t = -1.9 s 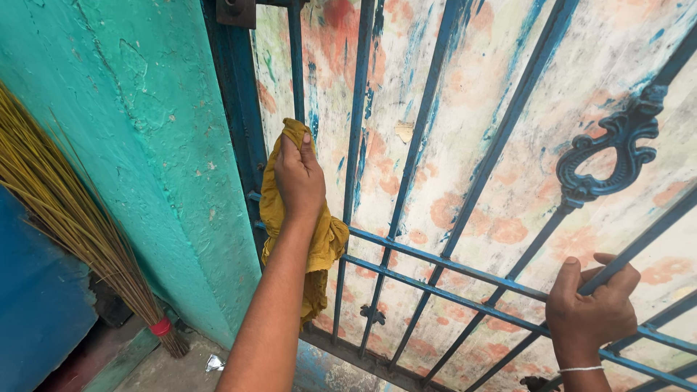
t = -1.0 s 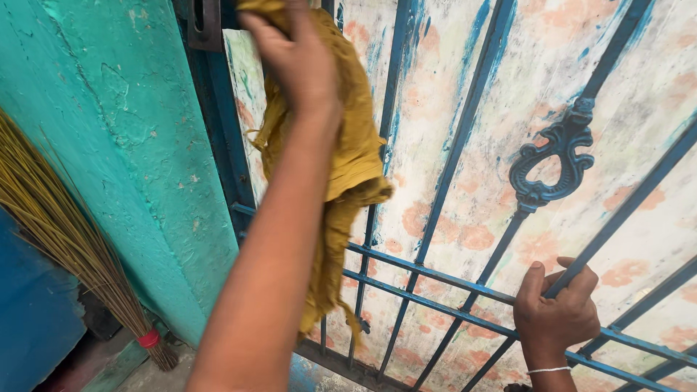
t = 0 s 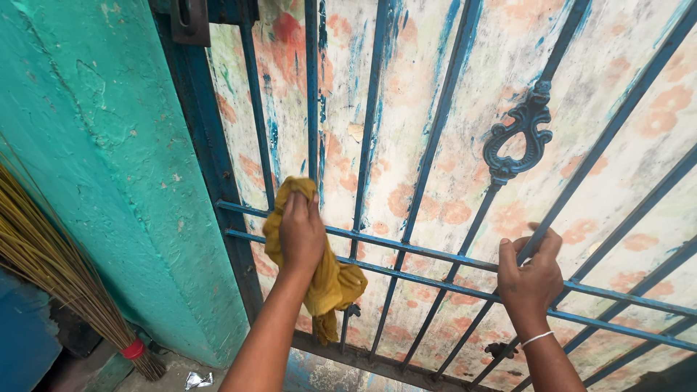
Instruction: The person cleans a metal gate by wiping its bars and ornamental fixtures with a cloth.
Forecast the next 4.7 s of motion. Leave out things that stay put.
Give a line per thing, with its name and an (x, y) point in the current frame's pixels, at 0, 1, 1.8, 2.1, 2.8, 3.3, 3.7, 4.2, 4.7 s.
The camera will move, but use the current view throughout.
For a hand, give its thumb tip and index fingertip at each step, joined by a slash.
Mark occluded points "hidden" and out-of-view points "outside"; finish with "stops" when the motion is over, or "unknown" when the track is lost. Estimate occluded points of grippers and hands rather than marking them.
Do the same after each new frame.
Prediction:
mustard yellow cloth: (325, 267) (401, 150) (372, 224) (370, 265) (454, 146) (414, 195) (397, 270) (489, 249) (492, 216)
left hand: (315, 195)/(311, 196) (327, 220)/(309, 194) (346, 253)/(303, 190) (348, 252)/(302, 191) (360, 258)/(310, 191) stops
right hand: (505, 243)/(536, 228) (419, 58)/(433, 46) (362, 107)/(374, 99) (357, 179)/(367, 170) outside (455, 68)/(462, 66) (421, 201)/(431, 195) (543, 149)/(581, 134) (575, 77)/(562, 92)

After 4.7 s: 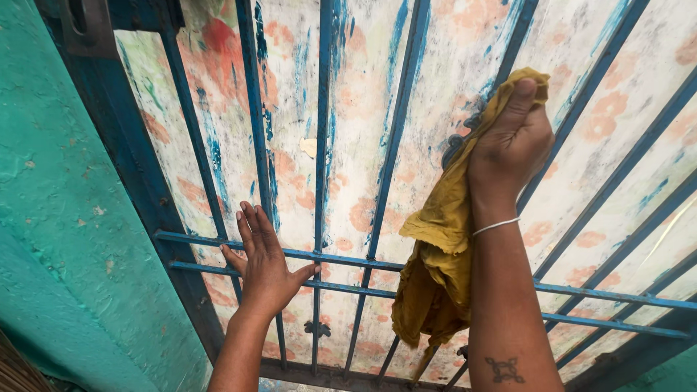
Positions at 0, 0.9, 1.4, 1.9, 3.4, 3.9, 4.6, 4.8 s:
mustard yellow cloth: (444, 223) (434, 261) (425, 253) (462, 230) (444, 223) (458, 160) (562, 167) (559, 141)
right hand: (515, 85)/(503, 99) (465, 146)/(473, 141) (471, 148)/(475, 142) (545, 90)/(540, 95) (550, 93)/(560, 76) (537, 1)/outside outside outside

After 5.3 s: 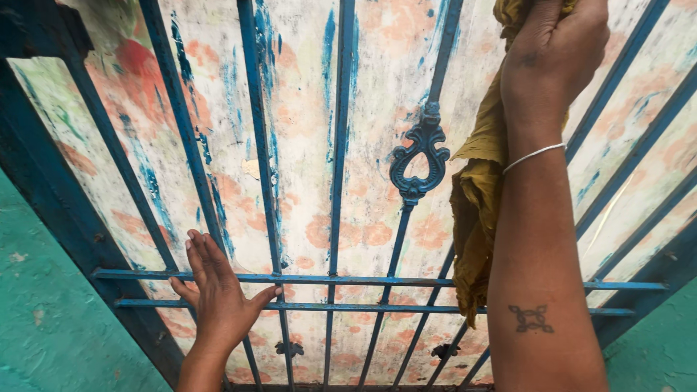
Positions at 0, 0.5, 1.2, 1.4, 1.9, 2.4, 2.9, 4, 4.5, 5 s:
mustard yellow cloth: (481, 163) (460, 243) (487, 289) (570, 209) (531, 213) (529, 291) (617, 192) (597, 309) outside outside
left hand: (276, 290)/(205, 234) (278, 293)/(206, 239) (337, 299)/(301, 235) (345, 302)/(320, 234) (345, 292)/(318, 230) (342, 296)/(316, 234) (345, 293)/(314, 235) (341, 299)/(316, 246) (335, 297)/(307, 255) (342, 284)/(306, 257)
right hand: outside/(554, 4) (490, 156)/(491, 149) (541, 226)/(559, 209) (693, 71)/outside (595, 137)/(577, 119) (576, 233)/(582, 220) outside (653, 244)/(645, 233) outside outside

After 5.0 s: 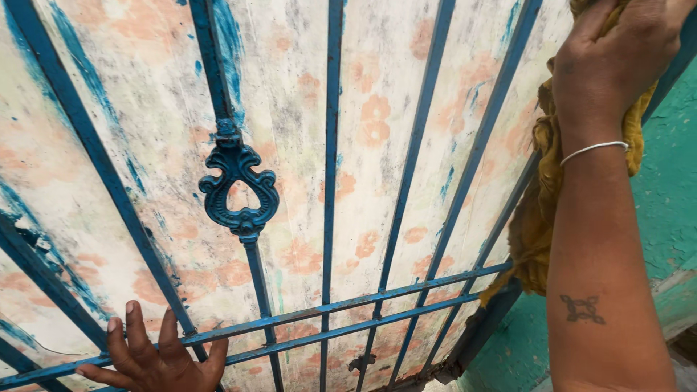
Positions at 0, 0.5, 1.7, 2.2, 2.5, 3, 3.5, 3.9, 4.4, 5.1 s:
mustard yellow cloth: (542, 163) (506, 236) (451, 194) (430, 296) (424, 331) (402, 212) (378, 258) (375, 329) (347, 363) (309, 337)
left hand: (218, 335)/(166, 316) (210, 340)/(160, 323) (217, 336)/(166, 325) (212, 341)/(164, 326) (209, 343)/(162, 324) (216, 342)/(166, 326) (214, 345)/(166, 326) (206, 359)/(153, 321) (293, 361)/(303, 344) (245, 309)/(257, 247)
right hand: (618, 6)/outside (514, 172)/(521, 169) (513, 14)/(524, 38) (450, 210)/(467, 196) (441, 262)/(452, 261) outside/(460, 22) (406, 148)/(411, 131) (377, 259)/(390, 249) outside/(319, 353) (390, 265)/(400, 246)

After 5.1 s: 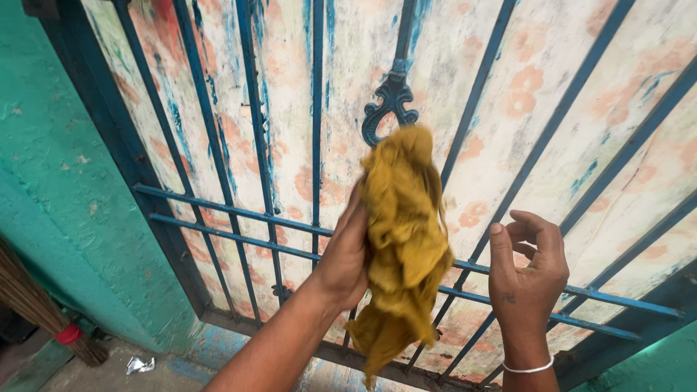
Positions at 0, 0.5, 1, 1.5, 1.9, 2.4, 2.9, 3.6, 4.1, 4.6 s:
mustard yellow cloth: (403, 240) (526, 95) (514, 111) (444, 237) (459, 164) (513, 116) (452, 238) (338, 118) (346, 89) (323, 215)
left hand: (370, 194)/(389, 164) outside (526, 37)/(495, 8) (442, 209)/(430, 180) (432, 112)/(436, 63) outside (462, 186)/(449, 171) outside outside (319, 157)/(298, 138)
right hand: (491, 227)/(508, 216) (481, 222)/(488, 230) (473, 224)/(484, 236) (465, 226)/(492, 233) (473, 227)/(484, 231) (476, 229)/(485, 232) (461, 228)/(496, 234) (478, 231)/(490, 229) stops

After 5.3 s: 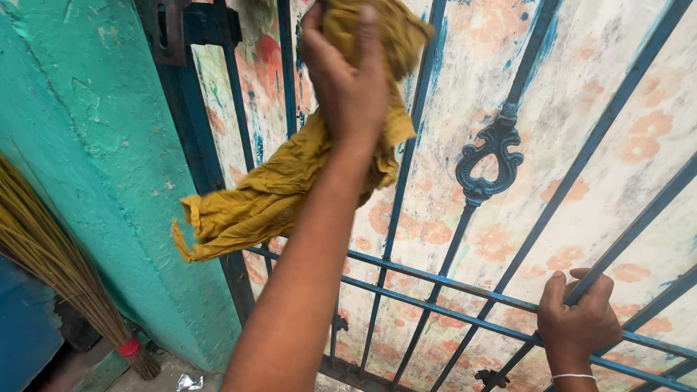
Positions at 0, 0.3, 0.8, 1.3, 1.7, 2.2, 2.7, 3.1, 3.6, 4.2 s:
mustard yellow cloth: (316, 152) (335, 146) (332, 266) (282, 143) (308, 164) (293, 242) (283, 274) (235, 162) (216, 161) (244, 245)
left hand: (368, 19)/(322, 6) (363, 65)/(338, 47) (341, 220)/(326, 201) (304, 19)/(272, 9) (301, 69)/(281, 53) (301, 189)/(284, 172) (293, 244)/(280, 210) (227, 77)/(196, 64) (248, 117)/(210, 96) (244, 231)/(235, 225)
right hand: (561, 275)/(575, 282) (560, 278)/(573, 283) (564, 281)/(576, 286) (565, 283)/(574, 290) (571, 289)/(578, 293) (569, 285)/(580, 293) (569, 288)/(582, 292) (581, 291)/(592, 291) (577, 289)/(581, 289) (561, 290)/(565, 296)

